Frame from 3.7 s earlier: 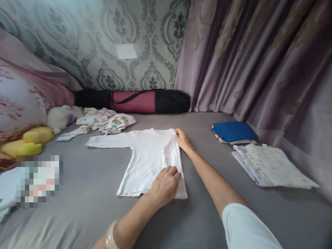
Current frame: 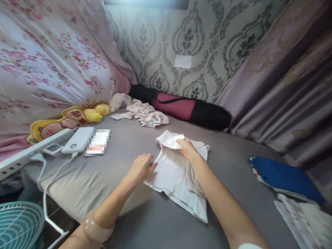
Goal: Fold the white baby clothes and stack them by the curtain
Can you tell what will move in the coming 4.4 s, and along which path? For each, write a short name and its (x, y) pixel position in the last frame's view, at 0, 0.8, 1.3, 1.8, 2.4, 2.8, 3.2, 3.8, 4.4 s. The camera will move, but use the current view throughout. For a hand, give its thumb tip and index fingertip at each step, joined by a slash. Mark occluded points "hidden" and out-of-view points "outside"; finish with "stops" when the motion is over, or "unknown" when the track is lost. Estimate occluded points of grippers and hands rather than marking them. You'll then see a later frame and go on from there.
plain white baby shirt: (179, 173) (190, 169) (191, 171) (190, 173) (185, 174) (185, 173) (186, 168) (187, 170) (187, 171)
left hand: (156, 164)/(155, 162) (166, 181)/(170, 181) (170, 187)/(174, 189) (173, 158)/(174, 160) (184, 144)/(184, 139) (174, 132)/(174, 131) (166, 136)/(168, 135) (171, 142)/(173, 139) (176, 146)/(181, 141)
right hand: (175, 141)/(174, 137) (207, 122)/(208, 120) (220, 136)/(221, 133) (222, 151)/(223, 147) (184, 149)/(186, 143) (172, 150)/(177, 143) (163, 161)/(170, 151) (153, 183)/(160, 167) (219, 158)/(216, 153)

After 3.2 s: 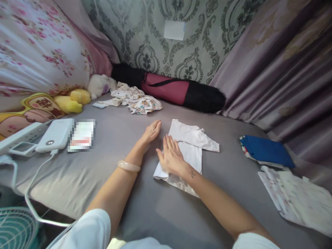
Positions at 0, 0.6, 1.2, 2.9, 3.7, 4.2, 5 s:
left hand: (160, 123)/(162, 122) (165, 129)/(167, 126) (171, 132)/(175, 127) (181, 121)/(176, 125) (176, 119)/(177, 119) (178, 128)/(179, 124) (156, 150)/(159, 142)
right hand: (159, 149)/(165, 138) (150, 172)/(156, 155) (213, 140)/(210, 136) (171, 163)/(165, 162) (180, 137)/(174, 135) (175, 140)/(179, 132) (164, 150)/(168, 138)

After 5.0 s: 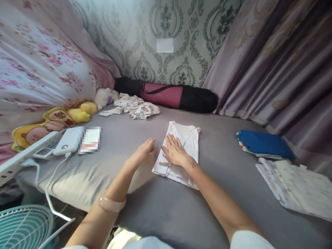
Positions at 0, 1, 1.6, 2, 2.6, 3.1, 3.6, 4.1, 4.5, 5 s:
plain white baby shirt: (179, 152) (178, 153) (179, 151) (180, 152) (186, 139) (184, 133) stops
left hand: (154, 148)/(158, 141) (149, 158)/(155, 155) (160, 167)/(160, 159) (154, 172)/(163, 163) (172, 137)/(172, 137) (174, 120)/(175, 123) (174, 121)/(172, 123) (168, 121)/(168, 120) (181, 130)/(180, 124) (181, 130)/(175, 123)
right hand: (162, 147)/(166, 137) (152, 174)/(154, 158) (199, 181)/(196, 173) (199, 190)/(192, 175) (205, 151)/(201, 151) (202, 127)/(200, 129) (197, 127)/(200, 127) (204, 129)/(203, 128) (182, 131)/(182, 127) (186, 131)/(189, 126)

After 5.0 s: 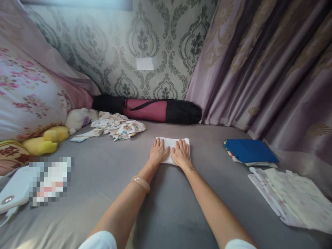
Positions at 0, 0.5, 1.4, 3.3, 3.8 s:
plain white baby shirt: (171, 150) (170, 152) (172, 152) (179, 153) (255, 173)
left hand: (169, 147)/(162, 140) (159, 147)/(156, 142) (154, 149)/(155, 143) unknown
right hand: (174, 148)/(177, 141) (179, 141)/(183, 133) (161, 149)/(165, 142) (189, 158)/(189, 158) (278, 174)/(276, 162)

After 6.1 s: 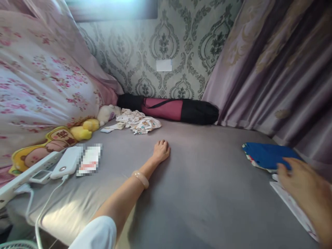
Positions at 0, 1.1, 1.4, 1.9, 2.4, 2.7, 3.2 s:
lion-print baby shirt: (145, 124) (146, 124) (147, 124) (150, 136) (159, 151) (166, 154) (183, 168)
left hand: (169, 148)/(168, 145) (139, 125)/(139, 124) (142, 125)/(139, 127) (165, 140)/(160, 143) unknown

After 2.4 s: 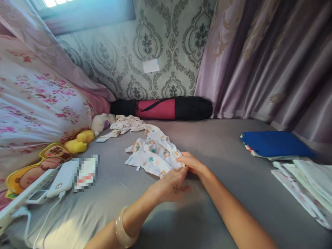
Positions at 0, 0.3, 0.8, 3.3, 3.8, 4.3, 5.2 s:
lion-print baby shirt: (155, 154) (160, 157) (181, 168) (177, 140) (181, 132) (178, 129) (181, 127)
right hand: (175, 162)/(173, 159) (189, 167)/(181, 166) (211, 168)/(209, 172) (206, 113)/(205, 113) (208, 110)/(209, 111) (214, 108)/(215, 106) (219, 106)/(217, 107)

